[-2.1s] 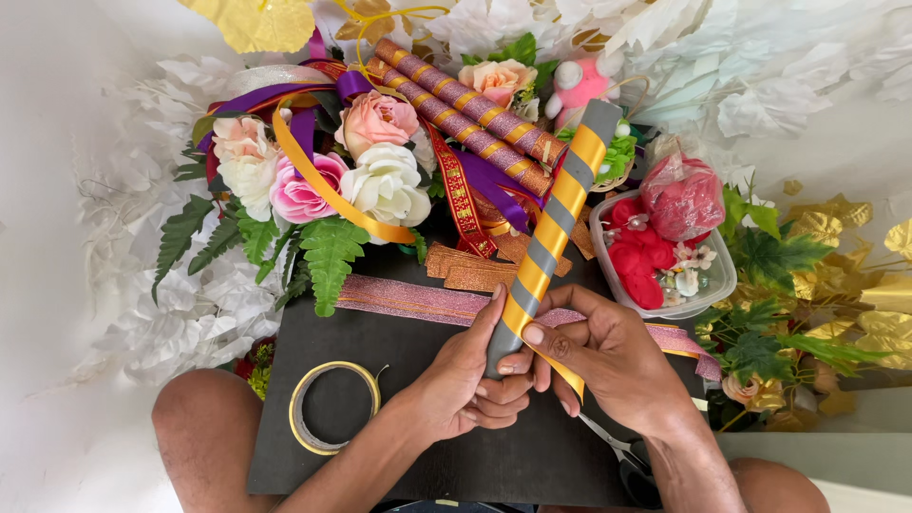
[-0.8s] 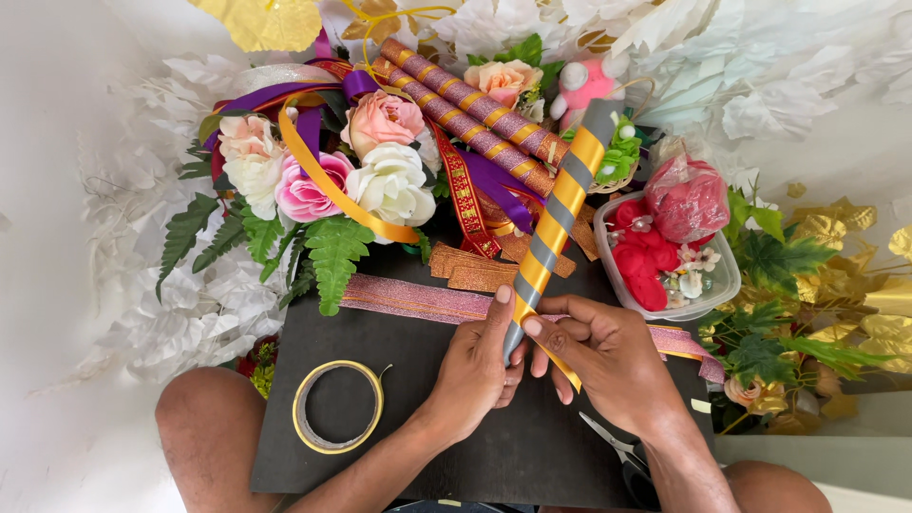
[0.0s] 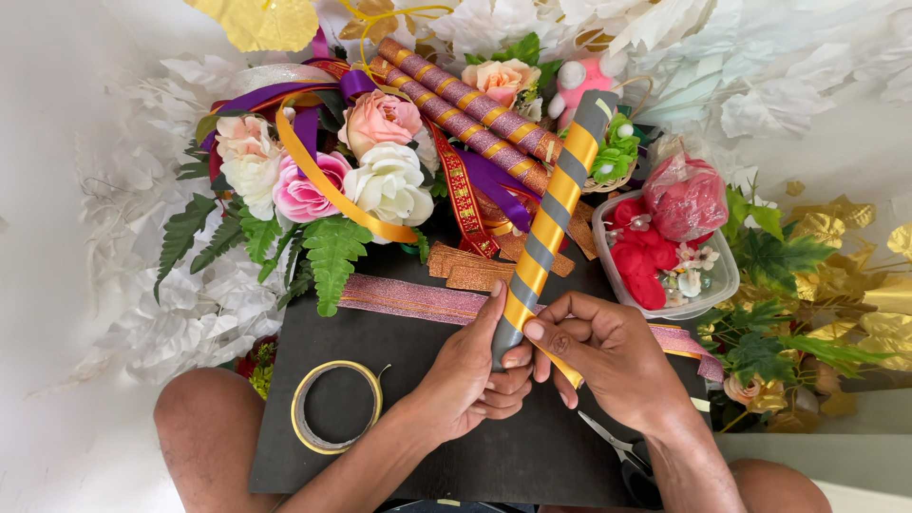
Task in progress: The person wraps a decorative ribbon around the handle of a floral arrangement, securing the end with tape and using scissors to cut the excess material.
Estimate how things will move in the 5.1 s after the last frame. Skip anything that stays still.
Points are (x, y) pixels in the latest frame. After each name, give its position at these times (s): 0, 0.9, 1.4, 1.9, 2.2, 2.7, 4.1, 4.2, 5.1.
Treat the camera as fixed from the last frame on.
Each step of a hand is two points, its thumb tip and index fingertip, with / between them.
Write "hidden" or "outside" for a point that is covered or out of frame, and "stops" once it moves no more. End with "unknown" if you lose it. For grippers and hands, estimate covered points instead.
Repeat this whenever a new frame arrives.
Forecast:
grey tube wrapped in gold ribbon: (550, 229) (534, 259) (511, 272) (430, 235) (438, 243) (440, 263) (439, 290) (438, 289) (432, 295)
left hand: (502, 277)/(507, 363) (535, 333)/(537, 333) (527, 357)/(526, 348) (495, 308)/(493, 300) (516, 318)/(505, 310) (523, 323)/(520, 304) (504, 292)/(508, 291) stops
right hand: (531, 331)/(533, 347) (531, 351)/(516, 359) (529, 368)/(517, 375) (539, 338)/(502, 348) (522, 321)/(506, 333) (540, 320)/(527, 307) (533, 321)/(526, 297) (529, 321)/(525, 293) (529, 321)/(518, 309)

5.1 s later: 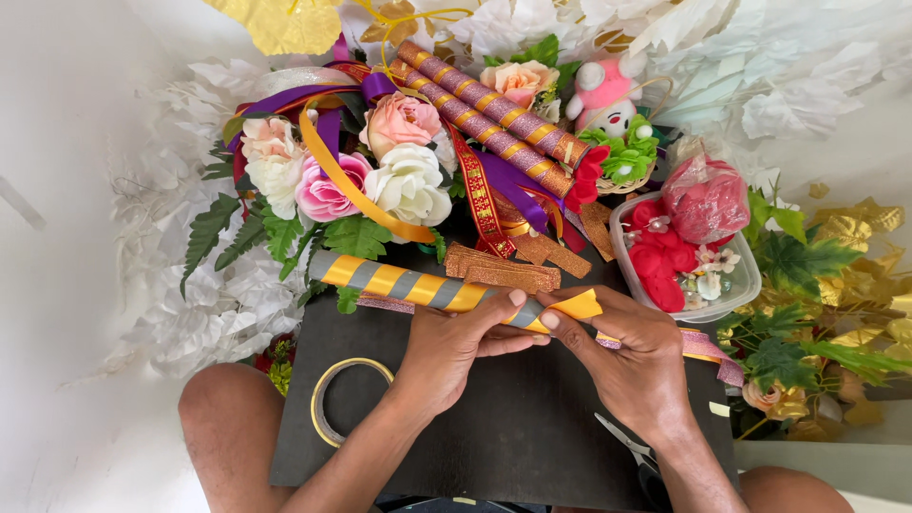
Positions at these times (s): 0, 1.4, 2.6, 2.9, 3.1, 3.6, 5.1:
left hand: (522, 295)/(528, 294) (521, 299)/(533, 300) (525, 295)/(547, 295) (520, 296)/(535, 293) stops
right hand: (547, 322)/(536, 310) (547, 321)/(543, 321) (557, 316)/(555, 301) (553, 312)/(549, 297) (554, 312)/(551, 296) (558, 312)/(552, 294) (563, 321)/(561, 299)

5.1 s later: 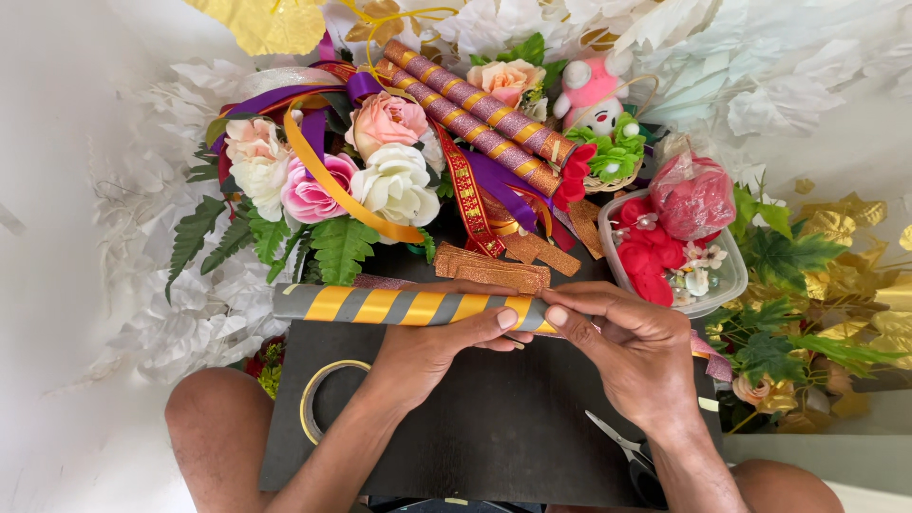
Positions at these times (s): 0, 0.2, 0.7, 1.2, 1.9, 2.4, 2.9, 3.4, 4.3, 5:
grey tube wrapped in gold ribbon: (435, 309) (434, 312) (454, 285) (423, 343) (420, 344) (424, 341) (421, 340) (431, 338) (435, 348) (435, 347)
small pale yellow tape piece: (456, 500) (456, 500) (456, 500) (456, 500) (456, 500) (456, 500) (456, 500) (456, 500) (553, 427) (552, 344)
left hand: (513, 311)/(526, 297) (513, 317)/(526, 300) (556, 390)/(551, 387) (529, 363)/(511, 309) (518, 363)/(498, 332) (519, 360)/(504, 332) (515, 354)/(499, 327) (521, 351)/(497, 335) (530, 371)/(495, 360) (526, 367)/(489, 363)
right hand: (551, 320)/(549, 298) (552, 322)/(548, 299) (563, 318)/(560, 286) (531, 348)/(524, 315) (523, 354)/(515, 320) (525, 347)/(517, 326) (561, 340)/(562, 303) (472, 512)/(468, 511) (567, 437)/(576, 436) (549, 355)/(555, 354)

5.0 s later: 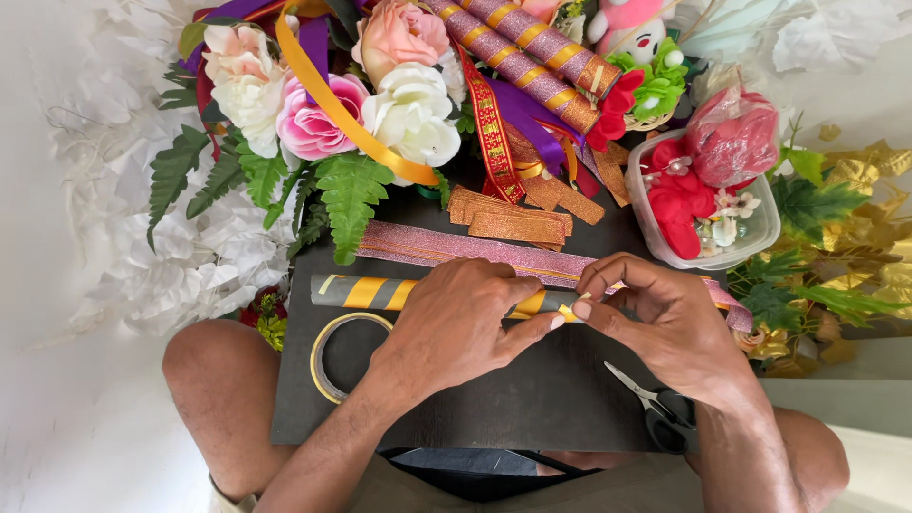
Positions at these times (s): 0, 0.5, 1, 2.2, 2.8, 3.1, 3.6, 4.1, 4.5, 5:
grey tube wrapped in gold ribbon: (456, 299) (457, 299) (465, 304) (488, 314) (490, 313) (492, 315) (501, 314) (520, 314) (538, 254) (526, 262)
small pale yellow tape piece: (584, 296) (578, 297) (587, 301) (615, 315) (612, 320) (608, 333) (613, 340) hidden hidden hidden
left hand: (556, 320)/(513, 316) (558, 318)/(513, 316) (562, 332)/(545, 296) (593, 335)/(561, 312) (593, 338)/(563, 311) (594, 342)/(568, 311) (597, 347)/(580, 317) (605, 376)/(629, 309) (488, 400)/(454, 347) (397, 396)/(353, 306)
right hand: (580, 308)/(585, 307) (574, 306)/(582, 310) (576, 316)/(587, 309) (595, 327)/(573, 313) (596, 333)/(574, 311) (609, 315)/(581, 318) (616, 321)/(592, 325) (627, 348)/(601, 346) (611, 298)/(599, 276) (592, 309)/(599, 266)

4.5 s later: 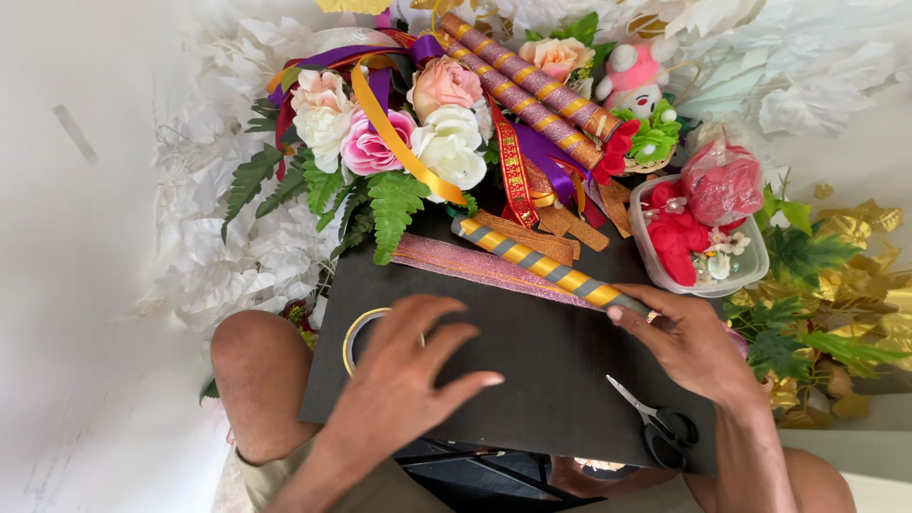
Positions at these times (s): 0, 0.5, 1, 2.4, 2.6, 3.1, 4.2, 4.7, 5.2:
yellow tape roll: (382, 346) (387, 353) (401, 463) (480, 505) (482, 505) (481, 505) outside outside outside
left hand: (500, 380)/(474, 333) (416, 387)/(386, 299) outside/(398, 412) outside/(508, 457) outside/(509, 458) outside/(508, 454) outside/(506, 468) outside/(503, 500) outside
right hand: (615, 313)/(605, 295) (598, 324)/(605, 285) (589, 446)/(594, 414) (495, 448)/(497, 450) (495, 445)/(499, 451) (491, 444)/(499, 450) (487, 439)/(508, 456) stops

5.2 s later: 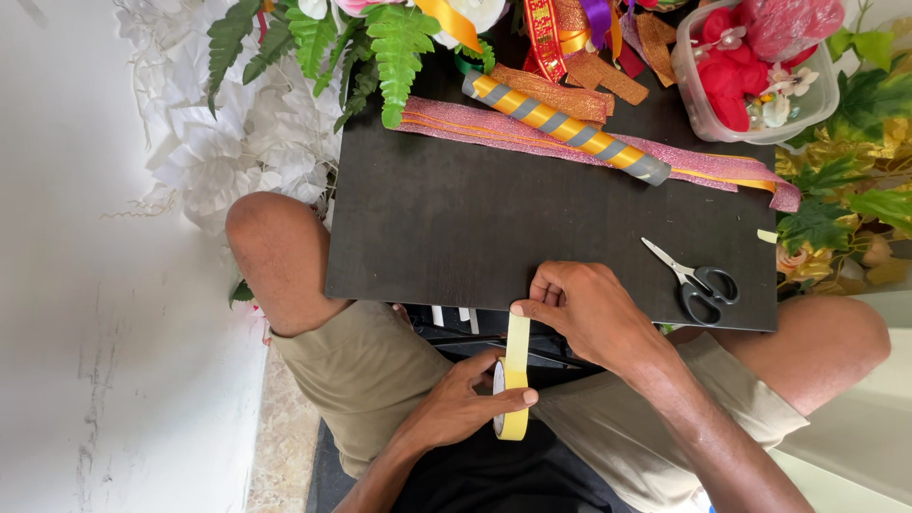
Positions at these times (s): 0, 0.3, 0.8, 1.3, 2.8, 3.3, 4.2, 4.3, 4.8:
yellow tape roll: (510, 398) (516, 390) (513, 377) (512, 373) (515, 375) (515, 375) (516, 376) (516, 376) (523, 400)
black-handled scissors: (690, 278) (690, 278) (691, 277) (661, 307) (574, 334) (572, 335) (572, 332) (573, 332) (596, 342)
left hand: (535, 391)/(521, 383) (538, 385)/(538, 357) (524, 328)/(541, 360) (520, 326)/(545, 353) (522, 324)/(547, 347) (521, 323)/(547, 347) (522, 324)/(548, 347) (523, 324)/(549, 348) (542, 355)/(564, 377)
right hand: (513, 306)/(541, 316) (559, 313)/(578, 323) (703, 316)/(723, 280) (681, 339)/(689, 314) (577, 357)/(631, 346) (586, 353)/(617, 353) (575, 356)/(618, 353) (579, 357)/(620, 352) (619, 359)/(653, 362)

